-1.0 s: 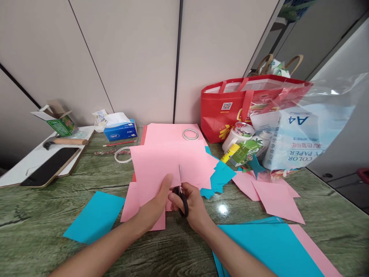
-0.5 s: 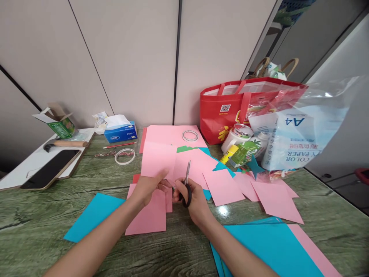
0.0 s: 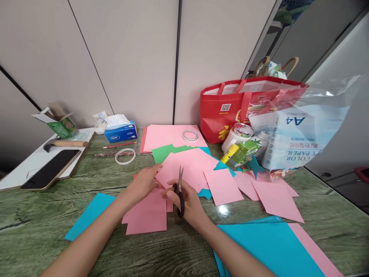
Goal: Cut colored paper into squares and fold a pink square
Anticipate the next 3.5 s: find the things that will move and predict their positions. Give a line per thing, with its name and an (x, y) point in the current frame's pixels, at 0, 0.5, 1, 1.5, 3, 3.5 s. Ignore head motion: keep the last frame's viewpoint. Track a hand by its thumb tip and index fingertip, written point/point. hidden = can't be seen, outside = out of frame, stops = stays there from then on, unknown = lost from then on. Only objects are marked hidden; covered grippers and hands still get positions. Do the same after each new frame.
black-handled scissors: (179, 192) (189, 186) (198, 172) (188, 184) (185, 194) (186, 191)
pink paper sheet: (147, 194) (155, 195) hidden hidden hidden hidden
pink paper sheet: (147, 215) (147, 215) (152, 211) (160, 184) (165, 168) (154, 157)
left hand: (159, 182)/(164, 170) (152, 202)/(158, 192) (157, 191)/(149, 189) (155, 167)/(153, 164) (161, 162)/(163, 156) (158, 163)/(156, 151)
right hand: (167, 193)/(170, 186) (186, 180)/(188, 173) (200, 181)/(194, 167) (174, 186)/(178, 177) (194, 193)/(181, 184) (185, 188)/(181, 182)

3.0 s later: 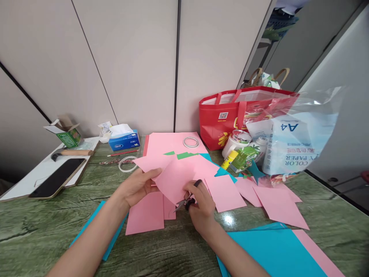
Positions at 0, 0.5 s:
pink paper sheet: (168, 174) (159, 164)
left hand: (164, 169)/(166, 163) (162, 170)/(159, 158)
right hand: (196, 199)/(184, 190) (188, 194)/(184, 188)

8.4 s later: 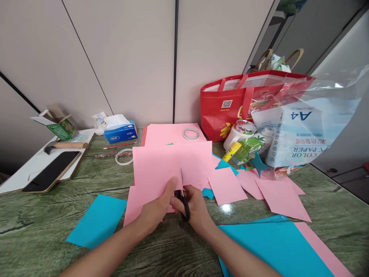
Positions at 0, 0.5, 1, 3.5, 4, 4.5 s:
black-handled scissors: (183, 196) (175, 203) (204, 186) (168, 207) stops
right hand: (164, 202)/(177, 199) (161, 216)/(163, 198) (194, 179)/(199, 170) (154, 224)/(159, 209) (157, 223)/(158, 206) (158, 223)/(159, 207)

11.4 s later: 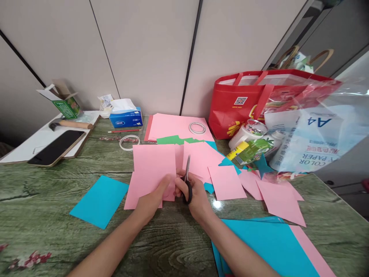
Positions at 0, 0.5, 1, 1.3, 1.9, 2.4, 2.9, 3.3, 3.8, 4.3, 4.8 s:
black-handled scissors: (187, 182) (208, 174) (197, 177) (181, 186) (198, 182) (203, 181) (188, 176) (217, 165) (178, 186) stops
pink paper sheet: (155, 168) (160, 184) (155, 190) stops
folded pink paper sheet: (136, 192) (136, 192) (146, 199) (150, 188) (180, 161) (159, 161) (154, 170) (169, 164) (149, 137) (166, 151) (166, 152)
pink paper offcut: (196, 159) (194, 147) (199, 155) (199, 155) (199, 155) (199, 155) (199, 155) (199, 155) (199, 155) hidden hidden
left hand: (166, 182)/(167, 192) (162, 189)/(164, 163) (149, 177)/(149, 177) (150, 163)/(150, 165) (168, 171)/(171, 181) (152, 161)/(157, 159) (149, 166)/(157, 162) (148, 165)/(151, 162) (140, 155)/(139, 149) (151, 163)/(153, 160) (151, 163)/(153, 160)
right hand: (175, 179)/(175, 180) (200, 166)/(203, 166) (185, 170)/(189, 169) (166, 191)/(173, 181) (180, 181)/(187, 178) (195, 176)/(196, 169) (180, 179)/(177, 168) (202, 161)/(209, 154) (170, 193)/(169, 184) (169, 191)/(170, 179) (168, 191)/(169, 179)

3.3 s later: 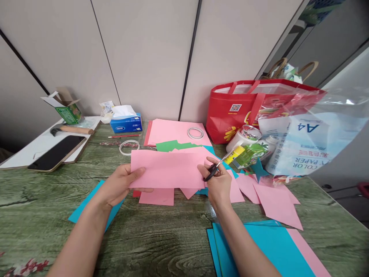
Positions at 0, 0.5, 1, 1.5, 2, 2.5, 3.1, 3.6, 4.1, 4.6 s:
black-handled scissors: (214, 169) (178, 190) (180, 189) stops
folded pink paper sheet: (169, 168) (150, 142) (166, 155) (166, 156) (166, 156) (166, 155) (168, 158) stops
left hand: (148, 170)/(152, 167) (141, 159)/(140, 154) (152, 167)/(153, 164) (152, 168)/(153, 165) (151, 168)/(153, 165) (152, 168)/(153, 165) (155, 169)/(157, 168) (154, 169)/(155, 170) (156, 170)/(156, 169) (157, 172)/(160, 170)
right hand: (200, 165)/(207, 159) (170, 196)/(168, 187) (169, 195)/(169, 183) (168, 195)/(169, 183) (168, 195)/(169, 185) (169, 193)/(170, 187) (167, 194)/(169, 183) (168, 193)/(170, 186) (168, 192)/(171, 185) (168, 192)/(175, 186)

